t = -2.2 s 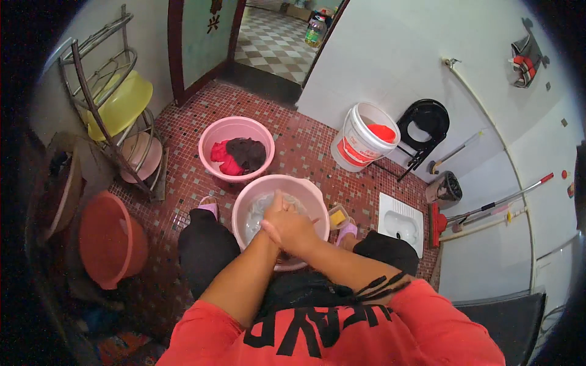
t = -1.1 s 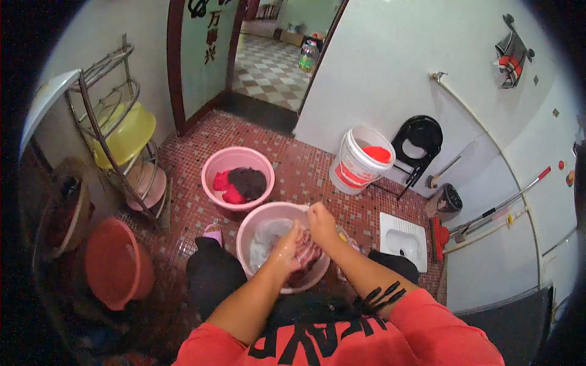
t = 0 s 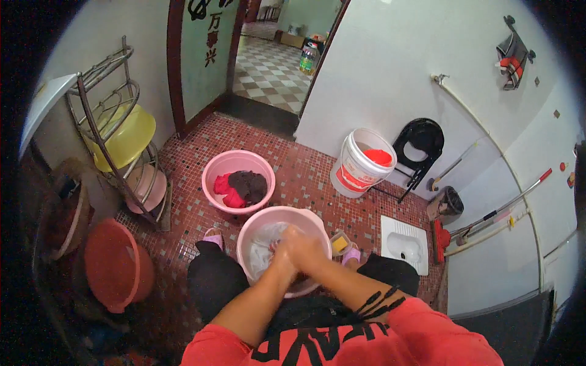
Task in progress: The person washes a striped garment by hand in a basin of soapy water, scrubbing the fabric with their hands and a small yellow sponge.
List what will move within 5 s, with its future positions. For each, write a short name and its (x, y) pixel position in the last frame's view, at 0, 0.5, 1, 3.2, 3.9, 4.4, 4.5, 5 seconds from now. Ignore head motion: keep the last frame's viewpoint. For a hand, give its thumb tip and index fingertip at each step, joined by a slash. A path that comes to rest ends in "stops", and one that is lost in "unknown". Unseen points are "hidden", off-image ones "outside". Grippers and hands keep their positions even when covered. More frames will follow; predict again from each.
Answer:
red and white striped garment: (277, 246) (314, 250) (316, 249) (313, 255) (318, 245) (326, 237) (325, 240) (332, 239)
left hand: (301, 230)/(308, 235) (305, 226)/(318, 230) (289, 232)/(295, 233) (310, 227)/(318, 234) (302, 229)/(308, 231) (323, 241)/(322, 225) (316, 240)/(318, 230) (324, 251)/(322, 242)
right hand: (293, 237)/(297, 234) (316, 214)/(318, 212) (338, 221)/(343, 223) (318, 222)/(321, 223) (345, 202)/(339, 209) (339, 200)/(340, 208) (340, 204)/(341, 210) (348, 202)/(346, 208)

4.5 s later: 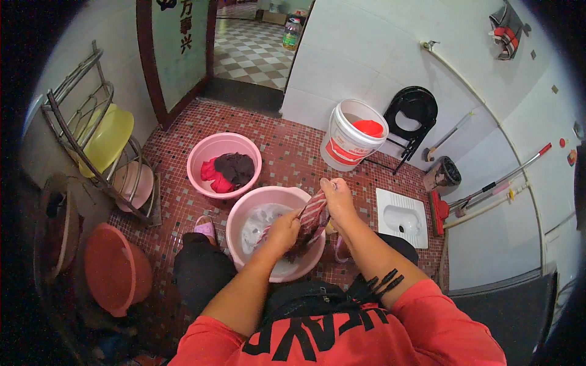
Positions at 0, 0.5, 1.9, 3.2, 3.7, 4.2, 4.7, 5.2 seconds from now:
red and white striped garment: (310, 220) (317, 218) (291, 266) (304, 239) (293, 262) (298, 233) (296, 234) (265, 238)
left hand: (300, 220)/(302, 209) (310, 232)/(306, 222) (299, 213)/(302, 216) (297, 214)/(301, 218) (283, 205)/(293, 211) (270, 196)/(284, 206) (267, 199)/(281, 206) (281, 206)/(294, 207)
right hand: (322, 181)/(325, 186) (331, 178)/(330, 184) (286, 215)/(288, 212) (289, 207)/(294, 207) (278, 219)/(284, 218) (308, 204)/(311, 206) (318, 220)/(310, 215) (278, 224)/(286, 223)

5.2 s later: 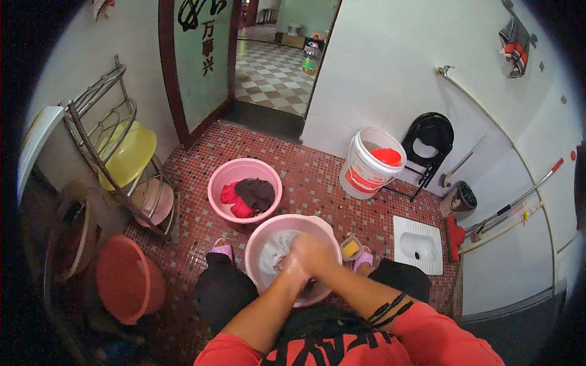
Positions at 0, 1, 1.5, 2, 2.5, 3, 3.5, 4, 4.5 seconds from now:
red and white striped garment: (281, 264) (314, 271) (323, 262) (303, 289) (317, 264) (321, 261) (329, 249) (305, 261) (308, 261)
left hand: (298, 234)/(310, 236) (310, 238)/(323, 241) (298, 240)/(303, 241) (303, 240)/(310, 240) (308, 235)/(320, 239) (315, 236)/(327, 241) (319, 259)/(319, 249) (285, 232)/(291, 227) (294, 238)/(302, 235)
right hand: (294, 252)/(302, 251) (306, 241)/(309, 236) (289, 257)/(293, 255) (294, 249)/(299, 249) (310, 233)/(316, 232) (319, 225)/(324, 226) (356, 202)/(357, 207) (329, 268)/(331, 256) (315, 243)/(317, 238)

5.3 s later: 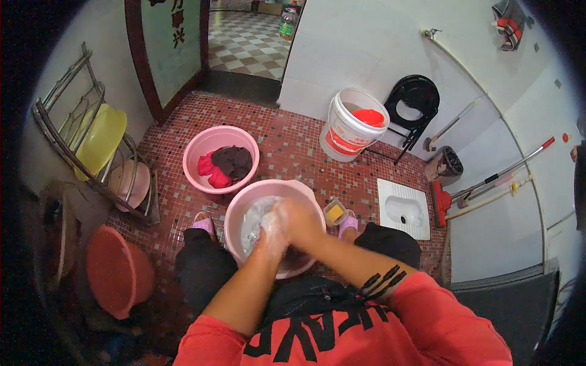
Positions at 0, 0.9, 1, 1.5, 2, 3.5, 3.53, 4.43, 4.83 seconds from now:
red and white striped garment: (293, 254) (303, 223) (300, 225) (304, 222) (307, 221) hidden hidden (300, 228) (300, 230)
left hand: (283, 202)/(293, 204) (275, 191)/(287, 198) (265, 189)/(277, 196) (281, 195)/(288, 199) (286, 212)/(289, 199) (290, 196)/(303, 195) (288, 198)/(302, 196) (289, 200)/(304, 201) (285, 199)/(300, 201)
right hand: (281, 218)/(287, 212) (312, 189)/(316, 191) (316, 198)/(315, 199) (337, 192)/(329, 189) (328, 194)/(324, 192) (278, 210)/(285, 200) (282, 207)/(289, 198) (293, 199)/(299, 192) (290, 201)/(296, 194)

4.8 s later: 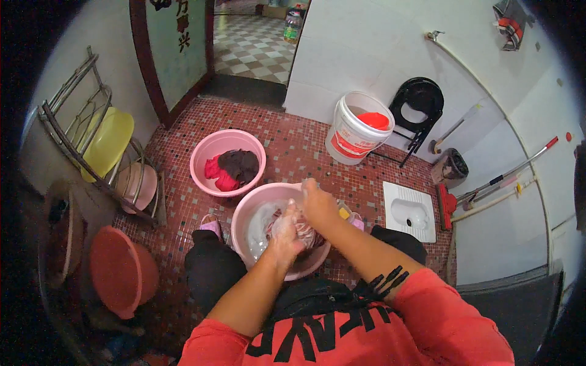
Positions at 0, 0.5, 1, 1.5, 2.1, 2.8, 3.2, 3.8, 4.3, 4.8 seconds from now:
red and white striped garment: (306, 232) (309, 238) (300, 259) (312, 228) (304, 229) (286, 211) (318, 236) (308, 234) (308, 234) (300, 259)
left hand: (291, 202)/(306, 204) (293, 203)/(307, 204) (291, 204)/(298, 205) (293, 197)/(301, 205) (287, 203)/(291, 200) (278, 197)/(290, 203) (285, 201)/(297, 205) (296, 202)/(309, 201) (294, 200)/(308, 202) (290, 204)/(303, 205)
right hand: (296, 204)/(302, 197) (301, 203)/(305, 197) (288, 215)/(293, 205) (334, 186)/(332, 187) (320, 229)/(316, 220) (277, 230)/(281, 229) (275, 226)/(279, 223) (293, 207)/(295, 202) (293, 206)/(294, 202) (284, 218)/(285, 213)

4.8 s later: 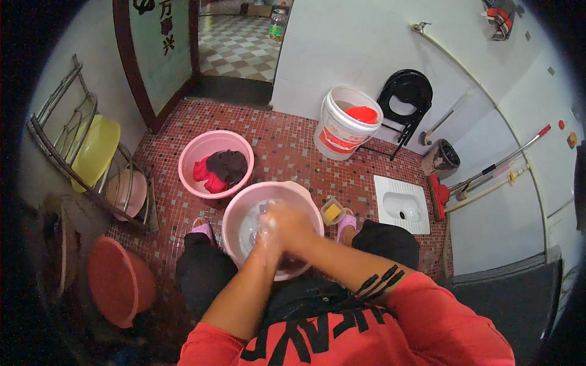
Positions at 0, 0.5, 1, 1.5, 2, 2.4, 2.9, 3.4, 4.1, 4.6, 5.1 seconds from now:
red and white striped garment: (288, 260) (307, 237) (296, 225) (311, 205) (289, 199) (283, 214) (287, 238) (290, 220) (300, 198) (271, 207) (304, 192)
left hand: (275, 204)/(288, 204) (271, 204)/(285, 202) (261, 201)/(283, 207) (285, 217)/(285, 209) (256, 178)/(275, 180) (257, 203)/(265, 203) (273, 200)/(280, 207) (280, 197)/(288, 203) (294, 216)/(293, 209) (245, 186)/(247, 175) (281, 208)/(277, 200)
right hand: (269, 218)/(270, 214) (266, 231)/(263, 225) (309, 176)/(306, 186) (324, 166)/(322, 166) (310, 186)/(304, 182) (265, 219)/(262, 212) (278, 200)/(280, 196) (285, 192)/(287, 185) (316, 159)/(316, 158) (302, 217)/(297, 203) (328, 162)/(323, 158)

